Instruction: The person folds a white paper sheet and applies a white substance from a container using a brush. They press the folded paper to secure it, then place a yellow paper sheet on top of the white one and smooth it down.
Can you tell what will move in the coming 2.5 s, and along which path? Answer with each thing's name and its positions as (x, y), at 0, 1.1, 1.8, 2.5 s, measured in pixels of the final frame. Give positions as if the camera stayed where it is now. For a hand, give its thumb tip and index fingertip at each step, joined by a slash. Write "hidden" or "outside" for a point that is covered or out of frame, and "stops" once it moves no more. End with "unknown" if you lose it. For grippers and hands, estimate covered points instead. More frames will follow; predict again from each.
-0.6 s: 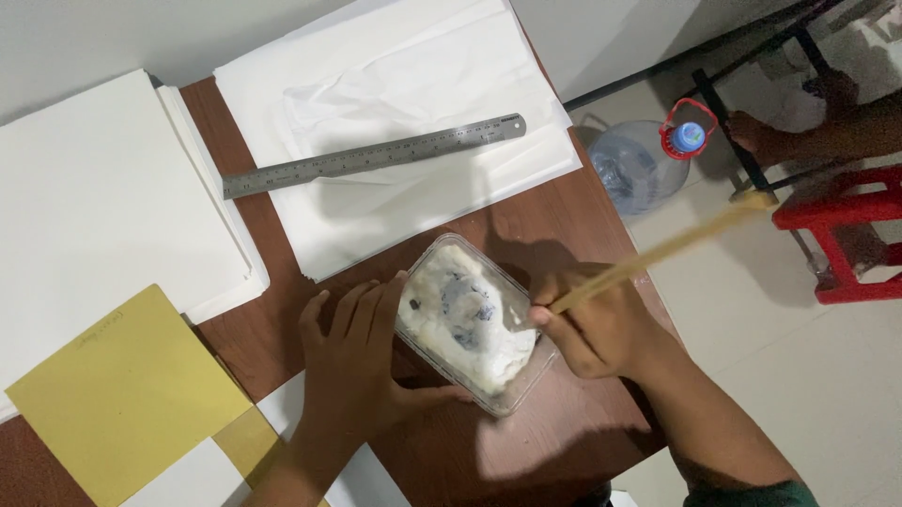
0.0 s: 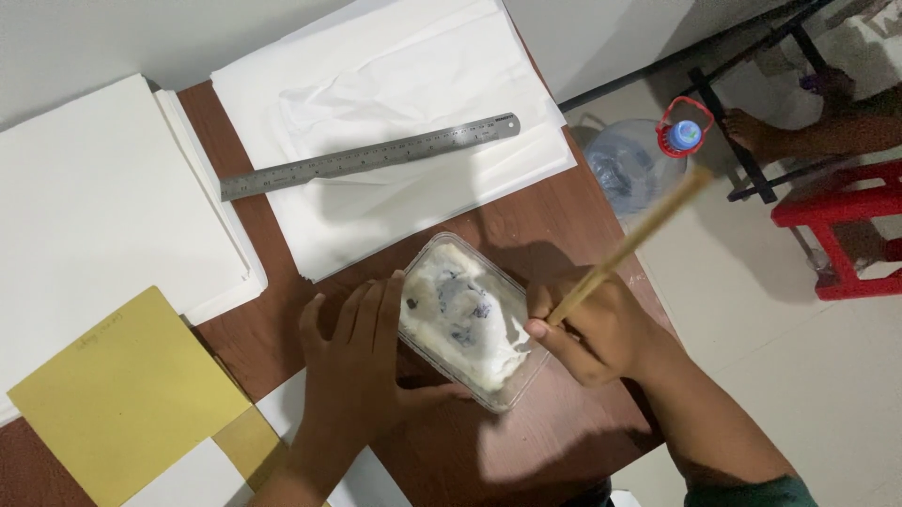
long wooden glue brush: (620, 255) (696, 210) (300, 375) (344, 484)
left hand: (477, 391)/(395, 278) outside outside/(188, 502) outside/(192, 461)
right hand: (533, 320)/(543, 330) (596, 233)/(601, 240) (268, 389)/(273, 393) outside/(264, 502)

